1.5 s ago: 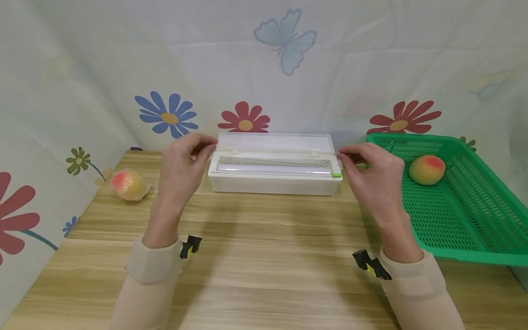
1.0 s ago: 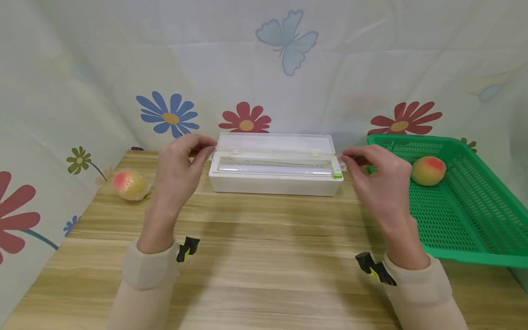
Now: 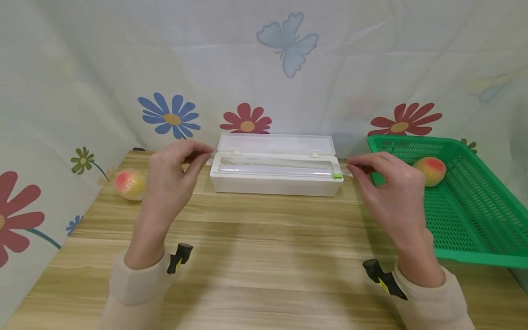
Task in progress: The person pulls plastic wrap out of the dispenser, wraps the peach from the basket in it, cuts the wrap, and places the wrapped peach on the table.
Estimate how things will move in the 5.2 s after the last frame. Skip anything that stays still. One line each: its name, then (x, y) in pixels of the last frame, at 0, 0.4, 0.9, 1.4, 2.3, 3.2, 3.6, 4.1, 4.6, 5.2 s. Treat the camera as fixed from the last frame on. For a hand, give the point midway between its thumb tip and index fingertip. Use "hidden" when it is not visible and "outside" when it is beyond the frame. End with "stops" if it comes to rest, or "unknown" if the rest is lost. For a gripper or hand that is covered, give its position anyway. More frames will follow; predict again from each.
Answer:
clear plastic wrap sheet: (277, 162) (278, 165) (278, 169) (278, 175) (279, 190) (275, 212) (275, 218) (274, 223) stops
left hand: (217, 155) (215, 159) (211, 161) (211, 169) (227, 190) (230, 228) (226, 236) (227, 243) (234, 230) (232, 173)
right hand: (351, 164) (354, 170) (358, 174) (356, 184) (338, 196) (324, 235) (325, 250) (329, 259) (322, 248) (338, 220)

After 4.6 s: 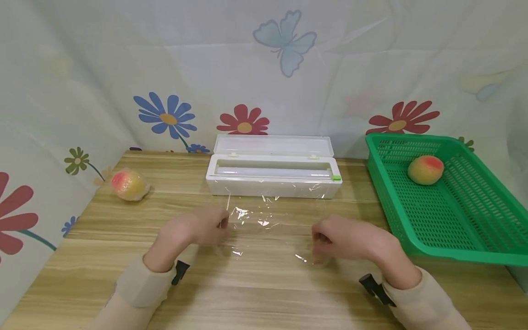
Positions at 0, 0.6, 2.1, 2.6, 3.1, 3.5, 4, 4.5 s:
yellow and red peach: (426, 170) (426, 170) hidden hidden hidden (402, 142) (363, 156) (308, 199)
left hand: (231, 230) (229, 172) (224, 172) stops
right hand: (320, 247) (336, 219) unknown

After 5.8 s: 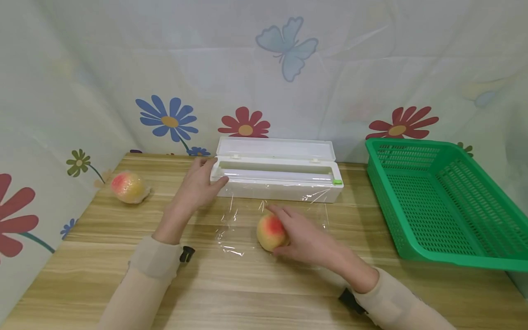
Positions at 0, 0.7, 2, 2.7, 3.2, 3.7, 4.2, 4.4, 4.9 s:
yellow and red peach: (272, 233) (273, 232) (274, 225) (274, 206) stops
clear plastic wrap sheet: (251, 223) (273, 209) (274, 202) (259, 209) (290, 212) (292, 211) (293, 214) (294, 213) (289, 212)
left hand: (228, 168) (243, 240) (242, 233) (252, 206) (254, 206) (267, 211) (277, 209) (278, 209) (279, 204)
right hand: (275, 227) (304, 260) (310, 246) (304, 213) (300, 209) (300, 207) (301, 208) (301, 206) (283, 208)

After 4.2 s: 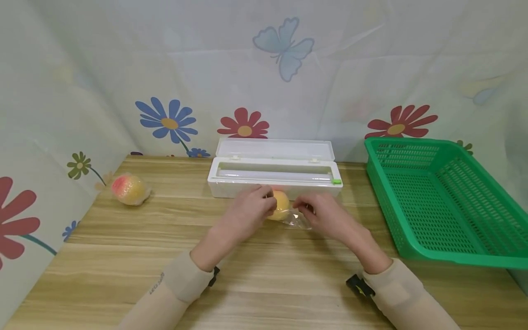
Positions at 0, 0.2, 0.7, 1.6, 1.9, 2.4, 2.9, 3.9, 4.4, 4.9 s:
yellow and red peach: (278, 204) (278, 204) (276, 205) (275, 205) (277, 202) (280, 196) (281, 192) (281, 182) stops
clear plastic wrap sheet: (292, 214) (294, 213) (288, 212) (280, 207) (281, 204) (280, 197) (281, 195) (299, 187) stops
left hand: (277, 209) (278, 209) (278, 204) (278, 205) (277, 205) (281, 200) (284, 194) (287, 183) stops
right hand: (300, 208) (300, 206) (283, 208) (279, 203) (281, 199) (284, 188) (286, 181) (332, 175) (328, 180) (326, 178)

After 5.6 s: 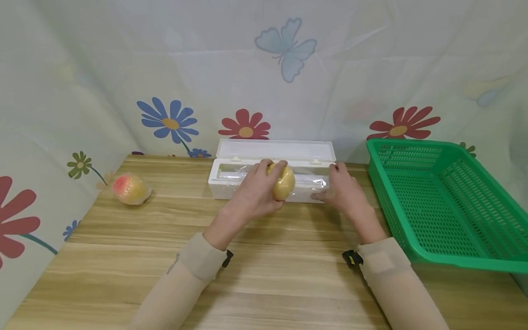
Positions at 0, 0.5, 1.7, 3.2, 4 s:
yellow and red peach: (282, 182) (278, 185) (276, 209) (276, 256) (273, 280)
clear plastic wrap sheet: (300, 184) (298, 187) (298, 205) (274, 220) (269, 230)
left hand: (288, 183) (285, 185) (283, 210) (283, 255) (280, 277)

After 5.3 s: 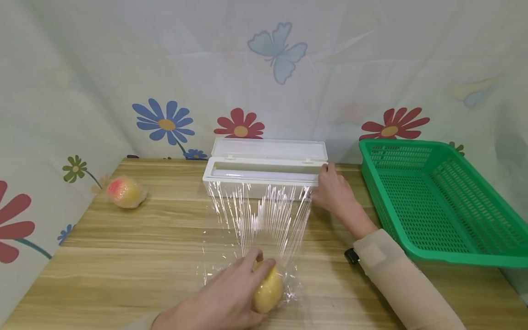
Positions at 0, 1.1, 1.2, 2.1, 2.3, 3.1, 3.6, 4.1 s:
yellow and red peach: (267, 289) (269, 272) (268, 271) (266, 262) (266, 262) (266, 259) (264, 252) (265, 249)
clear plastic wrap sheet: (262, 229) (267, 225) (266, 225) (269, 223) (269, 223) (269, 220) (270, 217) (270, 215)
left hand: (276, 283) (272, 272) (271, 271) (273, 260) (273, 260) (272, 254) (270, 246) (269, 239)
right hand: (320, 177) (328, 194) (325, 204) (319, 234) (319, 237) (307, 248) (312, 245) (311, 242)

